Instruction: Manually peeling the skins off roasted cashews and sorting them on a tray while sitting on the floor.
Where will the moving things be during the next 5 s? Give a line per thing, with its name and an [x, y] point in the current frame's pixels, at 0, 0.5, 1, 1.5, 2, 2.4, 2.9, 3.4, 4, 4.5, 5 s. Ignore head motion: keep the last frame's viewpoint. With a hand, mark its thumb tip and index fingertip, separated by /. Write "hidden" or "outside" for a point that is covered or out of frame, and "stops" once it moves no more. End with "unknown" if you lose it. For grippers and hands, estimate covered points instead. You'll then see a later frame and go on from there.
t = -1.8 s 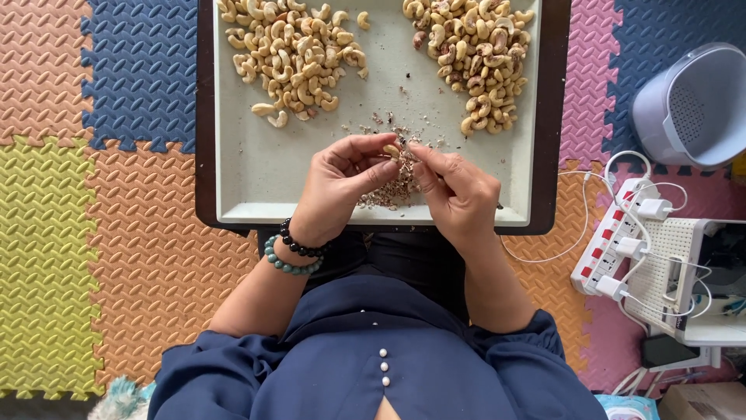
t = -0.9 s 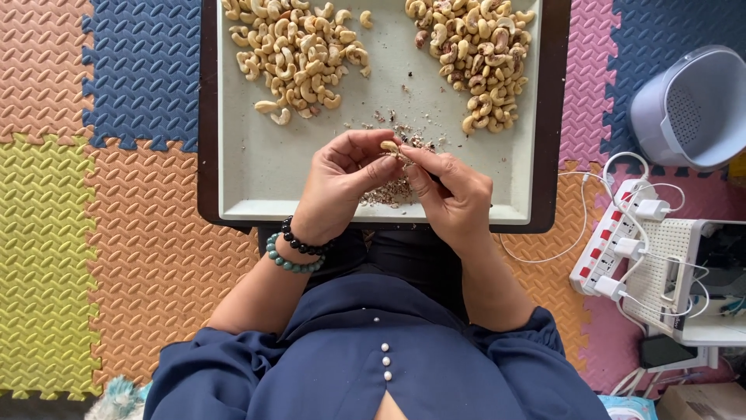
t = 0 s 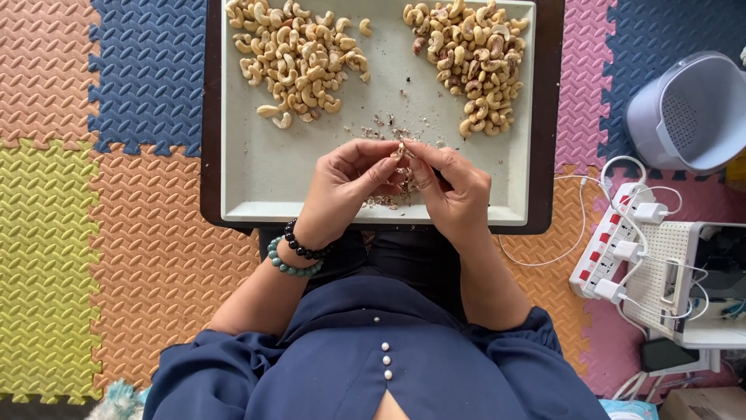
thin black peeling knife: [442, 178] [437, 182] [449, 177] [433, 182] [430, 186] [447, 187] [440, 181] [421, 175] [424, 176] [455, 176] [445, 174]
cashew nut: [399, 152] [396, 155] [393, 155] [393, 158] [391, 166] [385, 160] [385, 151] [379, 155] [381, 156] [378, 152] [378, 149]
left hand: [392, 160]/[396, 145] [394, 166]/[395, 147] [393, 166]/[392, 153] [393, 171]/[387, 146] [392, 179]/[384, 161] [394, 171]/[381, 156] [387, 161]/[379, 141] [386, 167]/[379, 147] [388, 168]/[380, 147] [382, 160]/[381, 139] [374, 154]/[381, 137]
right hand: [414, 158]/[409, 144] [403, 167]/[400, 145] [404, 161]/[395, 146] [399, 165]/[394, 145] [389, 176]/[388, 153] [399, 163]/[383, 146] [410, 167]/[403, 140] [393, 167]/[388, 144] [396, 163]/[389, 146] [424, 150]/[416, 136] [413, 160]/[407, 142]

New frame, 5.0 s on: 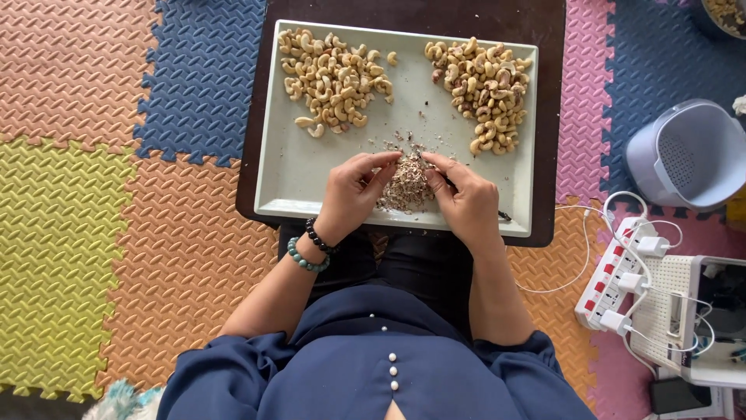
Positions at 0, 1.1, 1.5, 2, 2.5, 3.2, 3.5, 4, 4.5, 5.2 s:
cashew nut: [395, 162] [405, 163] [400, 164] [401, 168] [403, 174] [403, 166] [404, 167] [408, 173] [407, 176] [404, 168]
left hand: [392, 167]/[399, 152] [394, 173]/[399, 154] [393, 171]/[399, 156] [387, 165]/[399, 157] [391, 167]/[402, 163] [408, 179]/[400, 149] [405, 179]/[400, 157] [406, 182]/[405, 164] [405, 186]/[402, 169] [404, 180]/[399, 162]
right hand: [427, 173]/[421, 157] [414, 176]/[411, 158] [416, 179]/[410, 163] [416, 182]/[410, 164] [415, 180]/[411, 167] [418, 179]/[413, 162] [416, 180]/[410, 163] [420, 172]/[415, 161] [418, 173]/[412, 165] [427, 179]/[421, 164]

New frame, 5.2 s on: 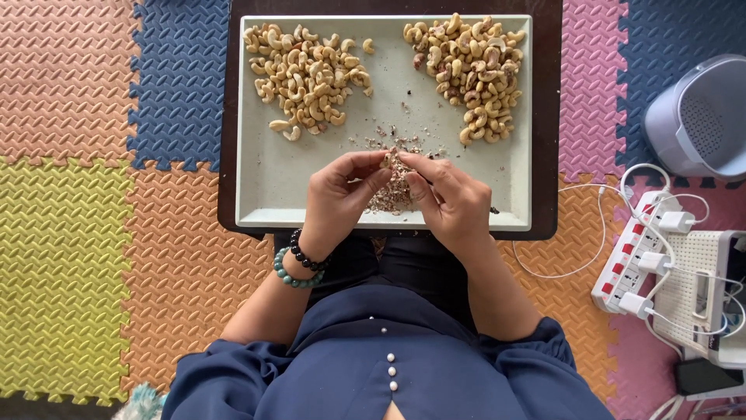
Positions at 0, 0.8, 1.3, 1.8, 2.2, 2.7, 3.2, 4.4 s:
thin black peeling knife: [441, 188] [442, 195] [420, 190] [445, 188] [437, 185] [429, 187] [434, 193] [463, 184]
left hand: [388, 175]/[382, 155] [393, 168]/[391, 142] [385, 176]/[384, 151] [391, 178]/[389, 154] [390, 176]/[386, 150] [383, 179]/[382, 159] [391, 180]/[383, 156] [380, 156]/[385, 149]
right hand: [409, 173]/[401, 158] [405, 170]/[398, 159] [391, 175]/[384, 155] [395, 171]/[387, 158] [407, 163]/[396, 151] [388, 169]/[377, 160] [397, 178]/[393, 162] [438, 166]/[431, 156]

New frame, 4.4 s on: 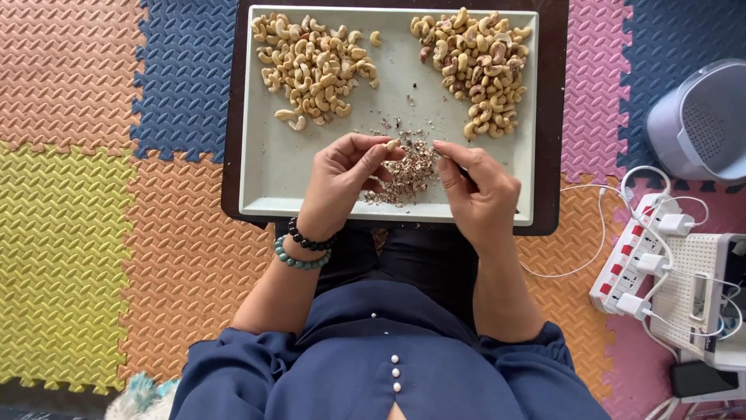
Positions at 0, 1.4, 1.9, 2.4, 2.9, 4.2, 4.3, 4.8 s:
thin black peeling knife: [466, 175] [484, 171] [444, 170] [429, 170] stops
cashew nut: [393, 146] [405, 134] [405, 143] [393, 139] [395, 148] [399, 147] [396, 147] [392, 146]
left hand: [383, 146]/[389, 140] [406, 137]/[406, 131] [402, 148]/[402, 139] [383, 144]/[387, 132] [391, 154]/[392, 144] [395, 154]/[398, 144] [392, 152]/[394, 144] [385, 151]/[391, 146]
right hand: [441, 157]/[435, 147] [460, 145]/[454, 132] [411, 151]/[408, 138] [399, 157]/[397, 137] [400, 156]/[396, 143] [404, 154]/[403, 142] [404, 155]/[401, 145] [401, 158]/[395, 142]

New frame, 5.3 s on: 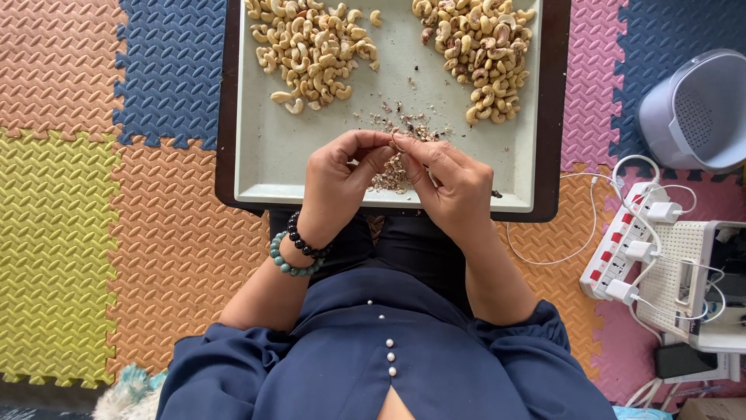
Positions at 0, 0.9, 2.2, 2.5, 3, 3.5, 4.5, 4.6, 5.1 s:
thin black peeling knife: [444, 170] [442, 171] [444, 175] [478, 182] [522, 191] [484, 173] [438, 176] stops
cashew nut: [471, 114] [471, 114] [471, 114] [473, 111] [475, 107] [423, 128] [389, 146] stops
left hand: [387, 149]/[389, 145] [387, 147]/[388, 152] [401, 148]/[400, 147] [398, 146]/[397, 141] [470, 117]/[463, 106] [428, 143]/[423, 112] [382, 145]/[386, 135] stops
right hand: [403, 154]/[394, 140] [401, 153]/[393, 143] [413, 151]/[406, 141] [451, 158]/[445, 150] [485, 164]/[486, 151] [456, 149]/[450, 136] [400, 156]/[394, 145] stops

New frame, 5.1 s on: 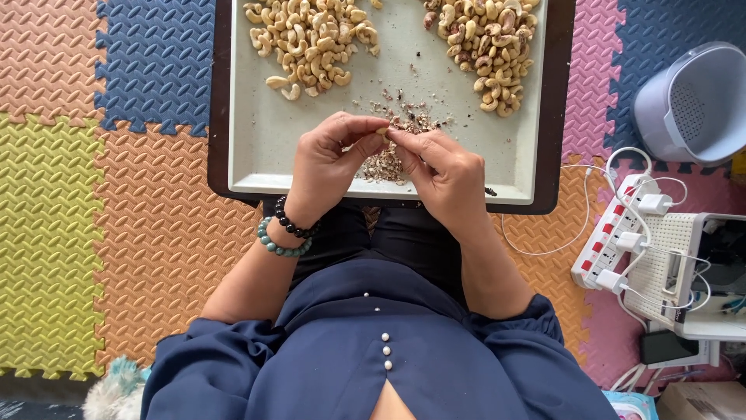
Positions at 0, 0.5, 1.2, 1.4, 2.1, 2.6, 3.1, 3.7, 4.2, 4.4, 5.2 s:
thin black peeling knife: [437, 165] [437, 161] [439, 164] [436, 164] [445, 163] [464, 163] [502, 171] [479, 165] [434, 163] stops
cashew nut: [384, 133] [390, 124] [389, 129] [387, 126] [392, 130] [400, 128] hidden hidden hidden hidden hidden
cashew nut: hidden hidden hidden hidden hidden hidden hidden [438, 127] [384, 126] [382, 129] [387, 135]
left hand: [377, 135]/[381, 119] [387, 128]/[389, 114] [391, 142]/[387, 114] [389, 139]/[386, 111] [396, 142]/[388, 116] [404, 131]/[404, 109] [470, 92]/[468, 83] [435, 133]/[438, 110] [386, 144]/[381, 112] [382, 145]/[378, 112] [384, 147]/[382, 119]
right hand: [396, 145]/[388, 134] [410, 132]/[399, 119] [412, 137]/[400, 125] [401, 141]/[394, 126] [412, 138]/[399, 123] [437, 142]/[430, 126] [468, 151]/[473, 128] [448, 142]/[447, 124] [404, 146]/[399, 126] [393, 147]/[387, 131] [397, 146]/[389, 134]

